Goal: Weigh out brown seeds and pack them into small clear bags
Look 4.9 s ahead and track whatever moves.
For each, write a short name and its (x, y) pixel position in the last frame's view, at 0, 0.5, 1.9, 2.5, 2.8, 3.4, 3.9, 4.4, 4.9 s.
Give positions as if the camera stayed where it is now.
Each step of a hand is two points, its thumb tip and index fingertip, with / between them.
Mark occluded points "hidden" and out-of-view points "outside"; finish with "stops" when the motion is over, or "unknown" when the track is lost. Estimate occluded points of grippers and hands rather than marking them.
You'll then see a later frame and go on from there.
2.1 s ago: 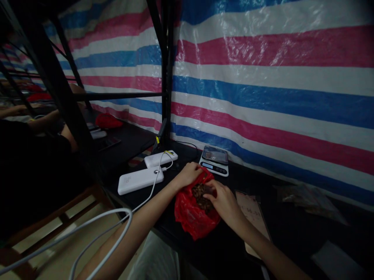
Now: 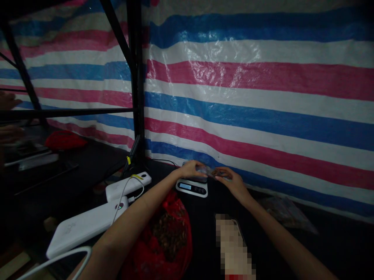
red plastic bag of brown seeds: (164, 242) (164, 242) (160, 245) (167, 244) (167, 243) (162, 240) (171, 244) (173, 250) (168, 237)
small clear plastic cup: (217, 173) (205, 158) (171, 244) (183, 213) (183, 219) (171, 241) (185, 235) (177, 225) (180, 213)
small clear zip bag: (204, 171) (196, 169) (192, 174) stops
left hand: (208, 177)/(207, 169) (203, 163)/(206, 162) (173, 216)/(176, 204) (173, 210)/(174, 206) (171, 205)/(171, 204) (171, 189)/(171, 190) (163, 217)/(168, 198) (167, 201)/(164, 210) (161, 186)/(155, 190)
right hand: (217, 176)/(217, 170) (209, 158)/(205, 155) (171, 248)/(172, 236) (188, 218)/(183, 210) (186, 218)/(179, 210) (172, 247)/(170, 232) (194, 236)/(189, 233) (178, 231)/(175, 225) (181, 220)/(178, 207)

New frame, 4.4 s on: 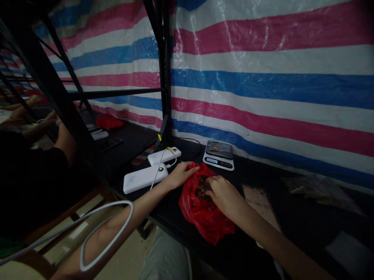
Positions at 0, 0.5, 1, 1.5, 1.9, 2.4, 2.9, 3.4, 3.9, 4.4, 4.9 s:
red plastic bag of brown seeds: (203, 204) (198, 195) (198, 195) (198, 195) (198, 195) (198, 195) (198, 195) (202, 201) (201, 198) (197, 189) (211, 189)
small clear plastic cup: (208, 186) (211, 176) (246, 150) (245, 147) (242, 139) (237, 134) (234, 160) (217, 188) (208, 185) (200, 185) (233, 158)
small clear zip bag: (220, 149) (220, 149) (225, 148) (226, 148) (227, 146) (226, 145) (222, 146) stops
left hand: (200, 167)/(196, 175) (193, 156)/(187, 159) (228, 155)/(227, 137) (229, 155)/(228, 139) (234, 145)/(235, 142) (233, 139)/(235, 137) (226, 141)/(227, 134) (205, 179)/(207, 178) (211, 163)/(211, 166) (216, 159)/(216, 161) (219, 141)/(226, 140)
right hand: (210, 190)/(206, 186) (213, 181)/(209, 172) (249, 152)/(245, 144) (248, 149)/(245, 143) (243, 141)/(242, 135) (245, 134)/(235, 132) (237, 162)/(234, 154) (220, 190)/(219, 190) (208, 187)/(205, 183) (207, 186)/(200, 179) (236, 160)/(232, 152)

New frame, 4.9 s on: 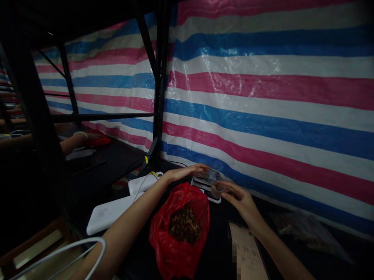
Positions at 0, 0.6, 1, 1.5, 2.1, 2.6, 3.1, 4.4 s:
small clear plastic cup: (218, 189) (231, 174) (232, 166) (229, 168) (238, 189) (233, 196) (234, 196) hidden
small clear zip bag: (208, 176) (213, 177) (220, 170) (217, 177) (212, 177) (207, 176) stops
left hand: (204, 170)/(211, 169) (214, 182)/(216, 170) (225, 173)/(227, 167) (228, 176)/(229, 171) (217, 179)/(214, 157) (200, 179)/(202, 182) (187, 172)/(191, 180) (192, 172)/(195, 182)
right hand: (221, 192)/(217, 183) (232, 176)/(232, 170) (234, 169)/(232, 163) (236, 171)/(225, 167) (240, 189)/(240, 186) (236, 197)/(234, 191) (232, 199)/(240, 183) unknown

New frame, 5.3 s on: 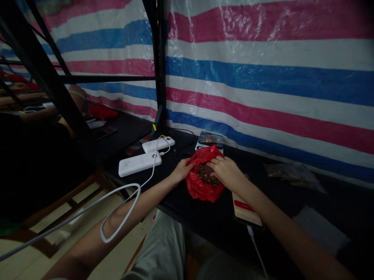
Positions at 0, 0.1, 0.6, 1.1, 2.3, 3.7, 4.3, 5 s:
small clear plastic cup: (210, 167) (207, 167) (221, 162) (230, 139) (231, 131) (231, 161) (227, 163) (226, 162)
small clear zip bag: (211, 139) (211, 139) (211, 139) (218, 137) (220, 137) (213, 132) stops
left hand: (196, 162)/(198, 163) (196, 160)/(198, 160) (189, 172)/(186, 170) (218, 143)/(218, 132) (223, 138)/(223, 135) (216, 131)/(216, 129) stops
right hand: (212, 170)/(208, 166) (209, 172)/(205, 166) (221, 165)/(216, 157) (232, 142)/(232, 138) (231, 133)/(230, 127) (230, 151)/(228, 151) (228, 164)/(224, 157) (236, 167)/(227, 151)

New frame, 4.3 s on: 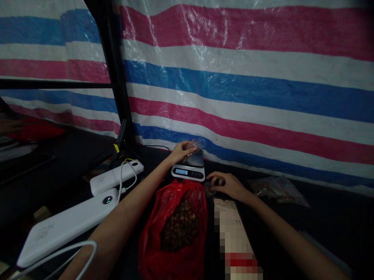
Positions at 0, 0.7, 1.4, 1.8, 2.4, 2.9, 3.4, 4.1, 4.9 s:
small clear plastic cup: (210, 188) (209, 191) (223, 182) hidden hidden hidden hidden hidden (227, 183)
left hand: (197, 149)/(196, 147) (194, 148)/(194, 147) (193, 148)/(193, 147) (193, 148)/(192, 147) (192, 147)/(191, 146) (190, 147)/(190, 145) (190, 148)/(190, 146) (194, 150)/(195, 145) (198, 160)/(197, 151)
right hand: (212, 190)/(206, 181) (222, 198)/(208, 175) (231, 185)/(227, 186) (219, 192)/(216, 193) (206, 185)/(204, 184) (205, 183)/(201, 185) (204, 180)/(200, 181) (208, 167)/(206, 169) (210, 152)/(204, 150)

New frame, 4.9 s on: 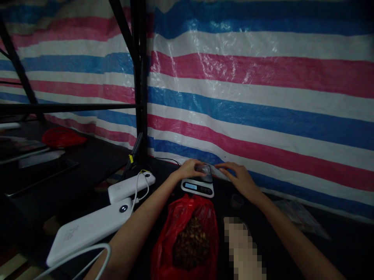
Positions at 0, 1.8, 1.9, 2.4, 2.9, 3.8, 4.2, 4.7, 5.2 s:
small clear zip bag: (205, 171) (197, 174) (198, 172) (195, 172) (209, 187) (213, 198) (211, 199) (210, 202) (211, 205)
left hand: (207, 176)/(206, 166) (181, 169)/(185, 170) (182, 169)/(186, 170) (185, 171)/(187, 171) (209, 194)/(208, 189) (209, 189)/(208, 192) (208, 188)/(209, 193) (211, 192)/(209, 194) (212, 196)/(212, 196)
right hand: (220, 169)/(214, 166) (208, 175)/(207, 176) (207, 172)/(207, 175) (203, 173)/(203, 172) (216, 193)/(217, 191) (223, 199)/(220, 197) (221, 201)/(219, 200) (220, 198)/(218, 198) (219, 201)/(217, 203)

